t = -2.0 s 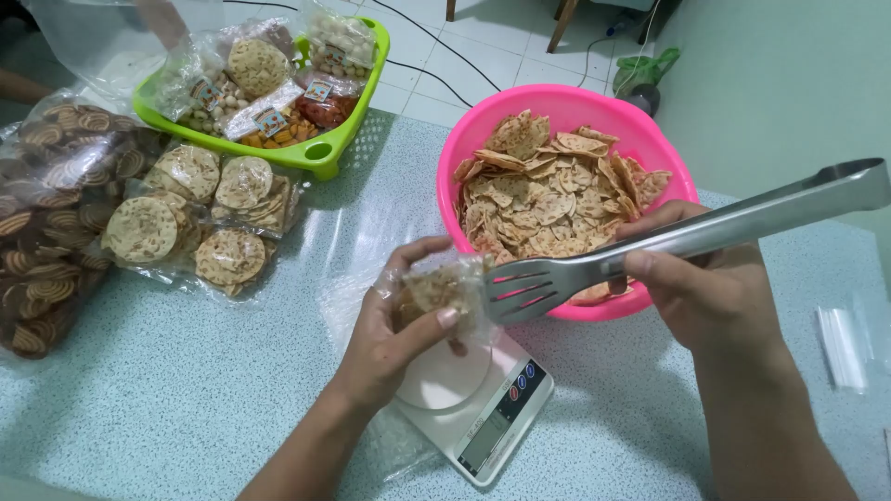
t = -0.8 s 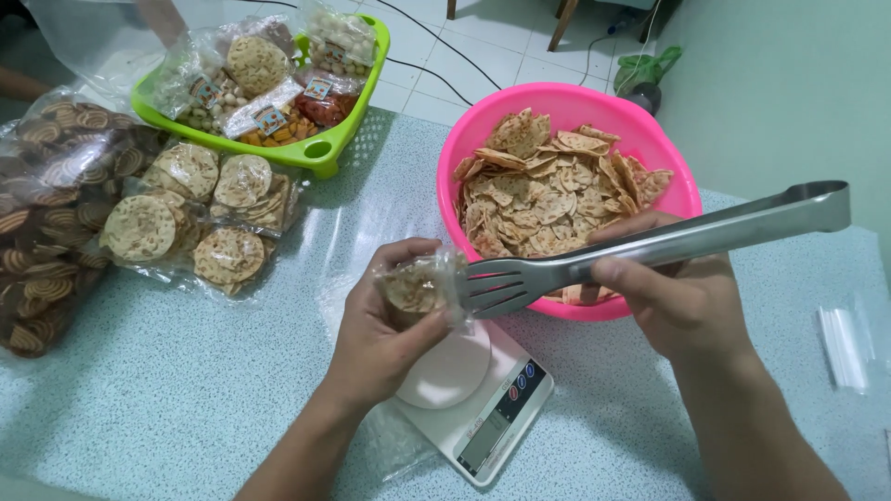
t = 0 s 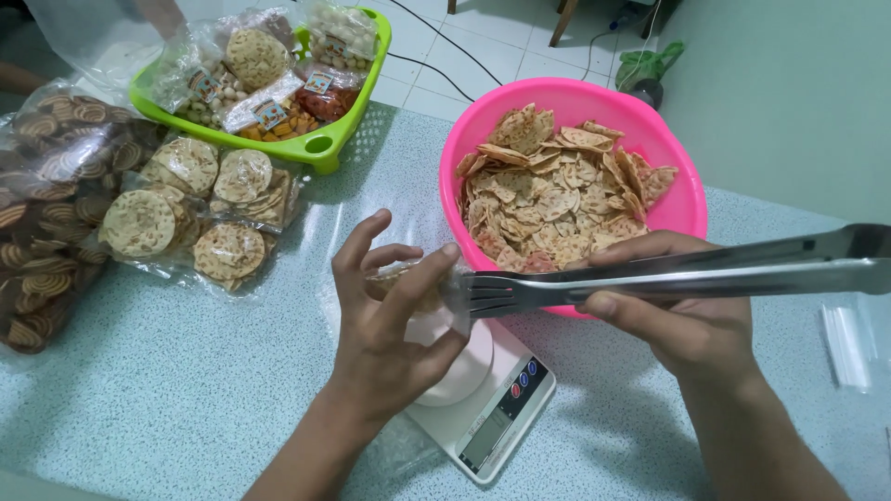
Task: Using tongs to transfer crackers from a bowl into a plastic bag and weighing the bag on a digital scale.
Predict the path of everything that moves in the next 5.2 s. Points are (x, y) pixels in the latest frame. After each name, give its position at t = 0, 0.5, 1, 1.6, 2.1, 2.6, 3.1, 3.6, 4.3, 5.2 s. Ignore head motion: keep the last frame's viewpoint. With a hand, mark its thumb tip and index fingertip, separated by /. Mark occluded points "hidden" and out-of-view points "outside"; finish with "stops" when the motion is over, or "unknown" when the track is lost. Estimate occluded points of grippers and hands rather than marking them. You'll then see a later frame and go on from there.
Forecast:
metal tongs: (682, 277) (665, 294) (648, 270) (662, 248) (687, 237) (700, 191) (717, 181) (718, 178) (720, 173) (627, 247)
small clear plastic bag of crackers: (422, 289) (427, 309) (418, 290) (432, 282) (385, 256) (365, 245) (356, 244) (363, 254) (375, 244) (423, 280)
left hand: (457, 301)/(451, 258) (424, 281)/(447, 267) (383, 342)/(365, 270) (437, 313)/(440, 238) (384, 253)/(388, 231) (404, 281)/(351, 203) (388, 262)/(379, 229) (363, 249)/(361, 232) (379, 245)/(348, 205) (466, 308)/(418, 232)
right hand: (591, 306)/(600, 264) (565, 323)/(573, 285) (585, 291)/(581, 255) (617, 265)/(605, 236) (636, 252)/(636, 218) (618, 194)/(680, 162) (635, 183)/(675, 164) (636, 179)/(655, 167) (648, 170)/(649, 171) (577, 268)/(582, 230)

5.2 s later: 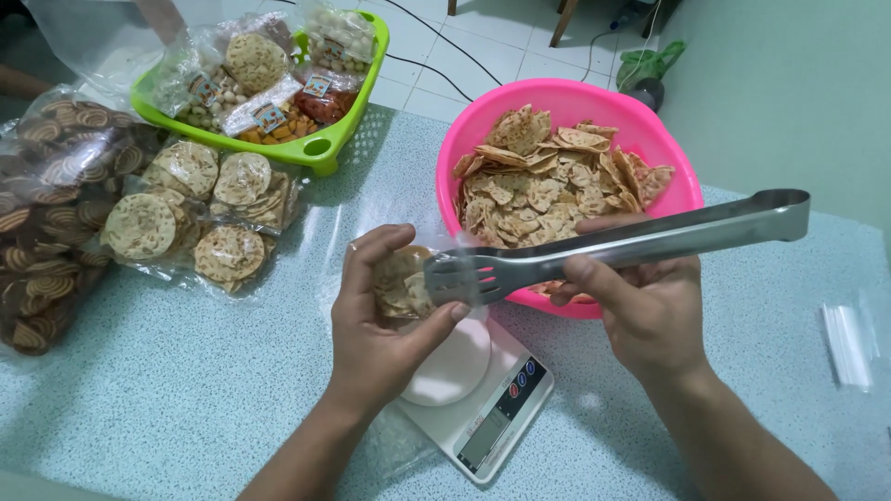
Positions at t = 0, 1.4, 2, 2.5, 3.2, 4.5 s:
metal tongs: (620, 246) (682, 219) (650, 195) (663, 200) (698, 179) (706, 173)
small clear plastic bag of crackers: (416, 281) (402, 270) (366, 255) (376, 264) stops
left hand: (460, 309)/(411, 233) (396, 271)/(399, 260) (357, 247)/(372, 238) (373, 255)/(383, 245) (362, 254)/(382, 243) (364, 253)/(386, 250)
right hand: (570, 267)/(575, 230) (646, 237)/(649, 197) (586, 218)/(603, 166) (602, 203)/(626, 167) (637, 178)/(675, 137) (675, 165)/(674, 193)

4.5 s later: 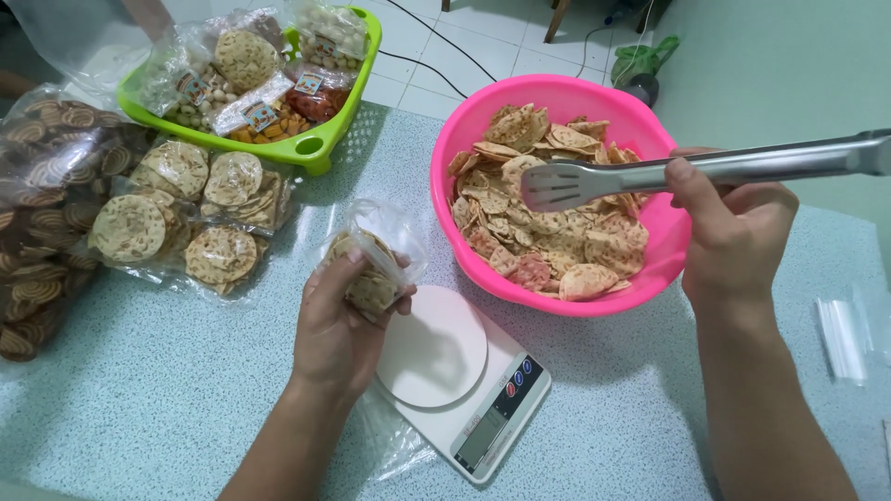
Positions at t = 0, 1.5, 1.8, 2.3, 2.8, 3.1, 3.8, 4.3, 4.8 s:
metal tongs: (704, 170) (691, 170) (684, 172) (701, 165) (679, 175) (681, 176) (684, 203) (650, 226) (656, 227)
small clear plastic bag of crackers: (368, 266) (382, 264) (380, 266) (385, 270) (392, 259) (387, 262) (402, 270) (436, 306) (424, 284)
round cracker: hidden hidden hidden hidden hidden hidden (478, 236) (468, 303) (461, 288)
left hand: (360, 253)/(383, 250) (377, 252)/(318, 203) (369, 253)/(313, 204) (369, 258)/(350, 216) (398, 266)/(332, 200) (395, 263)/(331, 203) (422, 286)/(363, 222) (483, 335)/(465, 277) (433, 298)/(408, 248)
right hand: (673, 162)/(672, 191) (652, 164)/(651, 179) (645, 171)/(645, 167) (660, 160)/(656, 175) (635, 175)/(639, 178) (638, 180)/(637, 177) (674, 205)/(653, 222) (624, 233)/(612, 217) (631, 234)/(624, 213)

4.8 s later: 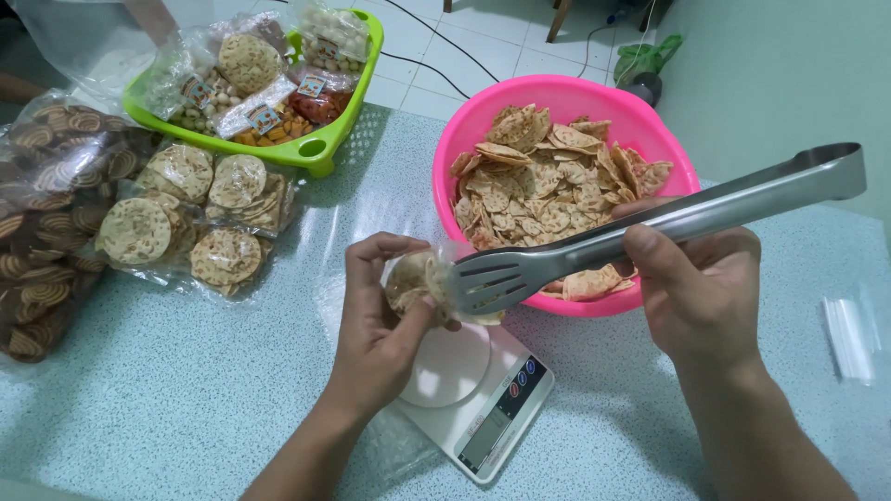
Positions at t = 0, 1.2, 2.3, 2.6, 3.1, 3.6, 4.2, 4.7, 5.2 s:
metal tongs: (657, 227) (667, 238) (656, 187) (642, 189) (646, 190) (650, 188) (687, 165) (664, 185) (662, 186)
small clear plastic bag of crackers: (426, 285) (438, 274) (428, 323) (428, 323) (428, 323) (441, 326) (343, 251) (364, 270) (370, 269)
round cracker: (462, 289) (434, 277) hidden hidden hidden hidden hidden hidden hidden
left hand: (434, 299)/(409, 250) (468, 330)/(410, 228) (350, 246)/(330, 241) (371, 258)/(358, 264) (419, 285)/(415, 282) (451, 338)/(452, 327) (291, 246)/(347, 217) (369, 263)/(375, 244) (349, 247)/(376, 234)
right hand: (632, 235)/(625, 213) (637, 245)/(637, 215) (640, 183)/(637, 187) (635, 179)/(637, 190) (627, 184)/(634, 204) (625, 186)/(630, 209) (696, 157)/(689, 152) (603, 203)/(624, 158) (603, 200)/(613, 166)

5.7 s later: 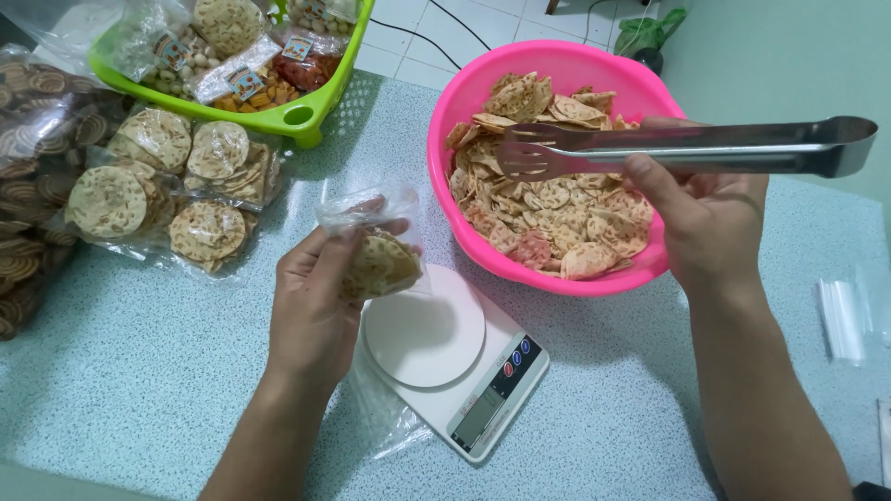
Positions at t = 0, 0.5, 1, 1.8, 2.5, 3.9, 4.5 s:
metal tongs: (685, 149) (676, 157) (673, 159) (698, 142) (659, 190) (655, 315) (690, 145)
small clear plastic bag of crackers: (372, 252) (382, 258) (385, 258) (402, 269) (441, 294) (447, 302) (452, 325)
left hand: (356, 231)/(380, 221) (370, 234)/(396, 223) (374, 236)/(402, 234) (395, 251)/(413, 233) (421, 283)/(453, 266) (466, 315)/(481, 271) (458, 348)/(457, 323)
right hand: (627, 159)/(639, 143) (618, 168)/(636, 133) (611, 168)/(628, 134) (686, 143)/(685, 124) (668, 195)/(637, 165) (569, 343)/(561, 289) (676, 163)/(696, 110)

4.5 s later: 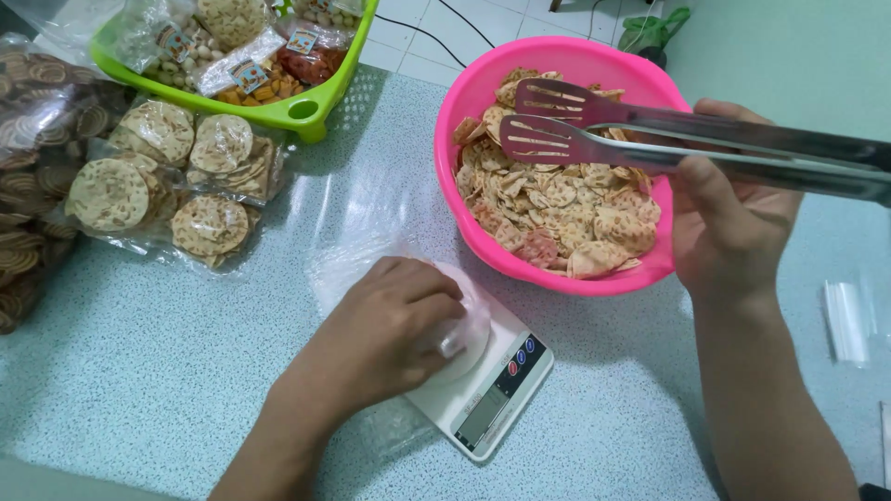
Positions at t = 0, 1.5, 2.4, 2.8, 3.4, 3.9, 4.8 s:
metal tongs: (699, 143) (684, 157) (683, 172) (683, 170) (692, 165) (673, 215) (663, 215)
small clear plastic bag of crackers: (454, 323) (433, 308) (433, 313) (425, 310) (414, 284) (396, 264) (409, 269)
left hand: (461, 347)/(460, 321) (398, 292)/(421, 254) (425, 265)/(383, 248) (444, 283)/(392, 262) (404, 248)/(391, 259) (420, 281)/(389, 225) (423, 280)/(417, 230)
right hand: (684, 162)/(706, 108) (643, 152)/(645, 159) (634, 147)/(656, 139) (628, 150)/(627, 171) (702, 150)/(686, 135) (685, 202)/(670, 151) (655, 216)/(651, 167)

